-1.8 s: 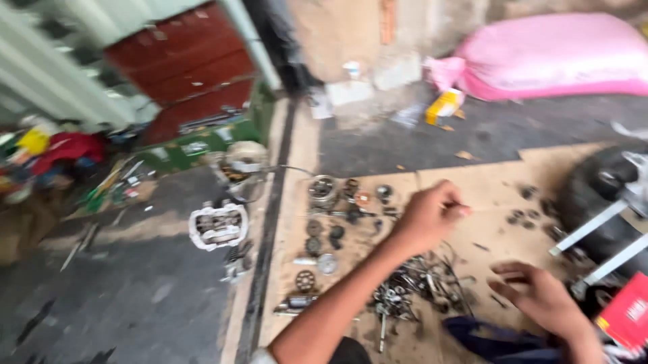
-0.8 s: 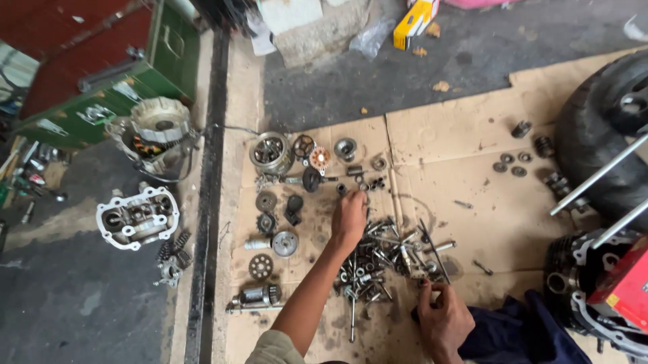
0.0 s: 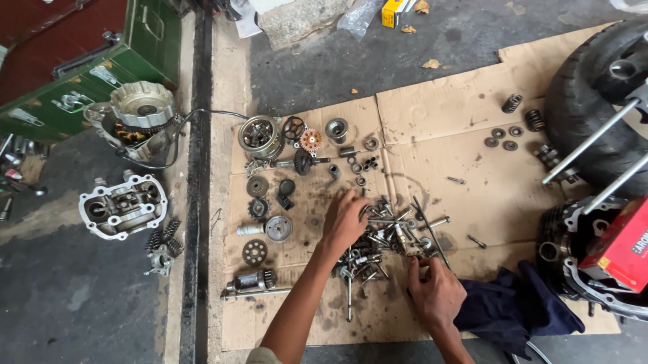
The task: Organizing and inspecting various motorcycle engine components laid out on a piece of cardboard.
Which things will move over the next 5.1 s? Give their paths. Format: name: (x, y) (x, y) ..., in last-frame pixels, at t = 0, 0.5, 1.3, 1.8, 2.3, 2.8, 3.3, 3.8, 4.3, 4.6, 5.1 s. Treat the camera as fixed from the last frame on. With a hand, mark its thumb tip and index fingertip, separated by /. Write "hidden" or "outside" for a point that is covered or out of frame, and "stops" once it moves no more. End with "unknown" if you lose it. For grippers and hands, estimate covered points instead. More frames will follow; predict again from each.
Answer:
dark blue cloth: (514, 306) (514, 306) (482, 312) (487, 305) (485, 301) (475, 301) (480, 299) (474, 296) (463, 299) stops
large silver washer: hidden hidden (372, 269) (391, 270) hidden hidden hidden (385, 263) (385, 271) (383, 267) (392, 273)
left hand: (367, 218)/(365, 211) (369, 226)/(366, 213) (369, 270)/(367, 262) (389, 278)/(387, 264) (394, 275)/(392, 266) (388, 272)/(387, 266) (392, 273)/(386, 267) (392, 270)/(390, 271) (390, 274)/(386, 280) (378, 270)/(380, 275) (389, 275)/(384, 282)
right hand: (414, 260)/(423, 267) (419, 263)/(427, 268) (411, 279)/(407, 269) (407, 271)/(409, 264) (400, 267)/(400, 267) (394, 277)/(387, 263) (401, 278)/(397, 269) (405, 267)/(400, 254) (398, 263)/(385, 273) (407, 265)/(395, 265) (396, 270)/(391, 277)

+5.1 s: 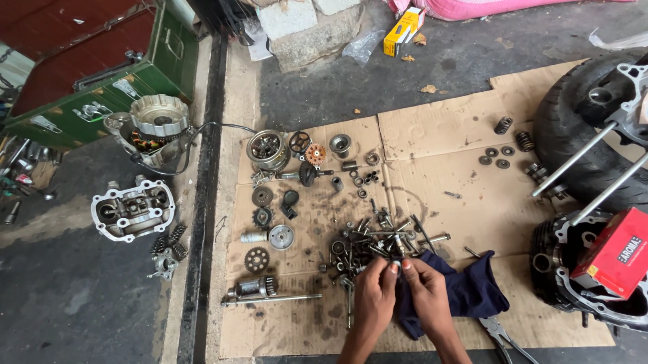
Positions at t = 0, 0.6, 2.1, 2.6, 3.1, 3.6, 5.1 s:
large silver washer: (398, 265) (394, 260) (363, 185) stops
small dark nut: hidden hidden hidden hidden (328, 265) hidden (322, 246)
left hand: (395, 265)/(390, 274) (391, 261)/(391, 270) (348, 223)/(346, 219) (349, 244)/(351, 235) (322, 253)/(319, 246) (349, 288)/(344, 251) (371, 264)/(369, 255)
right hand: (401, 264)/(396, 271) (397, 265)/(388, 264) (419, 273)/(428, 289) stops

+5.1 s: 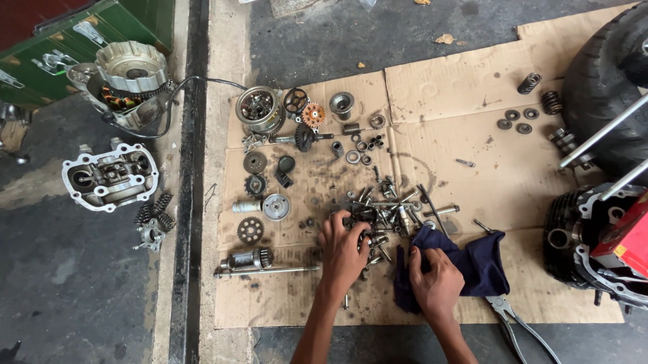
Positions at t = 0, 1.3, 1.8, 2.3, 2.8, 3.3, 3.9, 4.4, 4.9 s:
dark blue cloth: (466, 265) (472, 266) (472, 266) (475, 266) stops
small steel washer: hidden hidden hidden hidden hidden hidden hidden (357, 175) (356, 159)
left hand: (367, 240)/(365, 231) (351, 247)/(351, 241) (402, 230)/(398, 222) (393, 247)/(389, 240) (396, 217)/(397, 214) (394, 206)/(399, 199) (397, 203)/(393, 198) (355, 177)/(352, 176) (354, 158)/(355, 155)

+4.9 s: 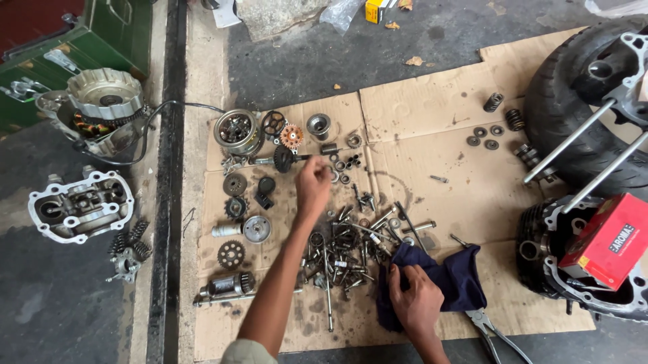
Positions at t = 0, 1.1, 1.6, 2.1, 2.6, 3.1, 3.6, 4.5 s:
small steel washer: (330, 172) (374, 161) stops
left hand: (329, 171)/(330, 168) (371, 153)/(374, 153) (335, 152)/(334, 154) (335, 157)/(337, 154) (336, 160)/(335, 158) (370, 152)/(366, 150) (366, 156)/(364, 151) (344, 265)/(331, 250)

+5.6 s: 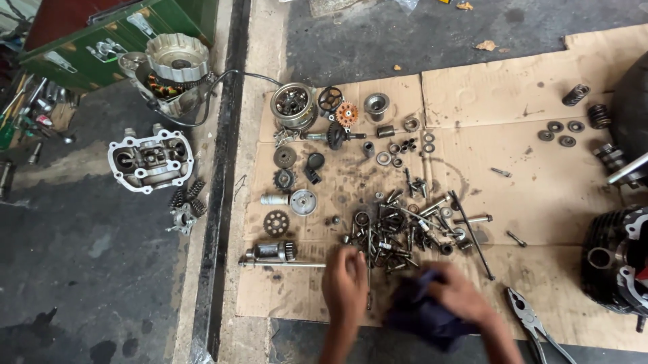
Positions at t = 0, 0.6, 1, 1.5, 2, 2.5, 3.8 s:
dark blue cloth: (425, 311) (431, 298) (431, 295) (434, 260) (422, 263) (422, 267) (446, 264)
small round bearing: (361, 218) (361, 218) (366, 225) hidden hidden hidden (319, 182)
left hand: (357, 254)/(354, 253) (360, 231)/(356, 215) (361, 233)/(369, 215) (425, 259)/(424, 242) (423, 285)/(411, 244) (401, 254)/(415, 245) (315, 181)/(311, 177)
right hand: (421, 289)/(415, 277) (455, 268)/(453, 265) (455, 269)/(454, 261) (440, 259)/(436, 250) (429, 263)/(423, 253) (442, 277)/(425, 252) (467, 265)/(470, 256)

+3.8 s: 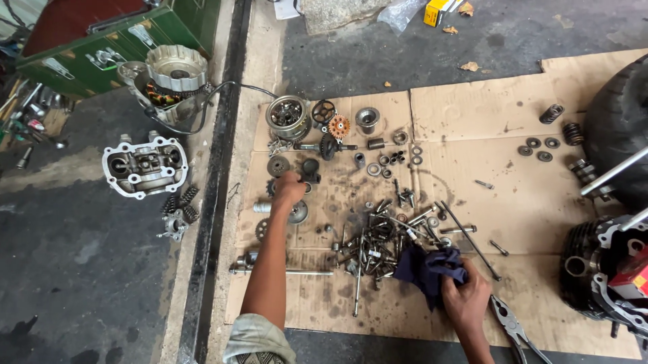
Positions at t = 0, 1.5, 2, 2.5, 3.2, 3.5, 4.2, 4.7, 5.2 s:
short steel bolt: hidden (334, 252) (310, 248) (311, 242) (311, 233) (290, 228) (294, 233) stops
left hand: (302, 186)/(298, 182) (338, 253)/(333, 245) (309, 247)/(311, 241) (337, 264)/(339, 249) (314, 234)/(310, 226) (296, 237)/(292, 220) (362, 254)/(357, 241) (363, 264)/(358, 254) (355, 257)/(351, 239)

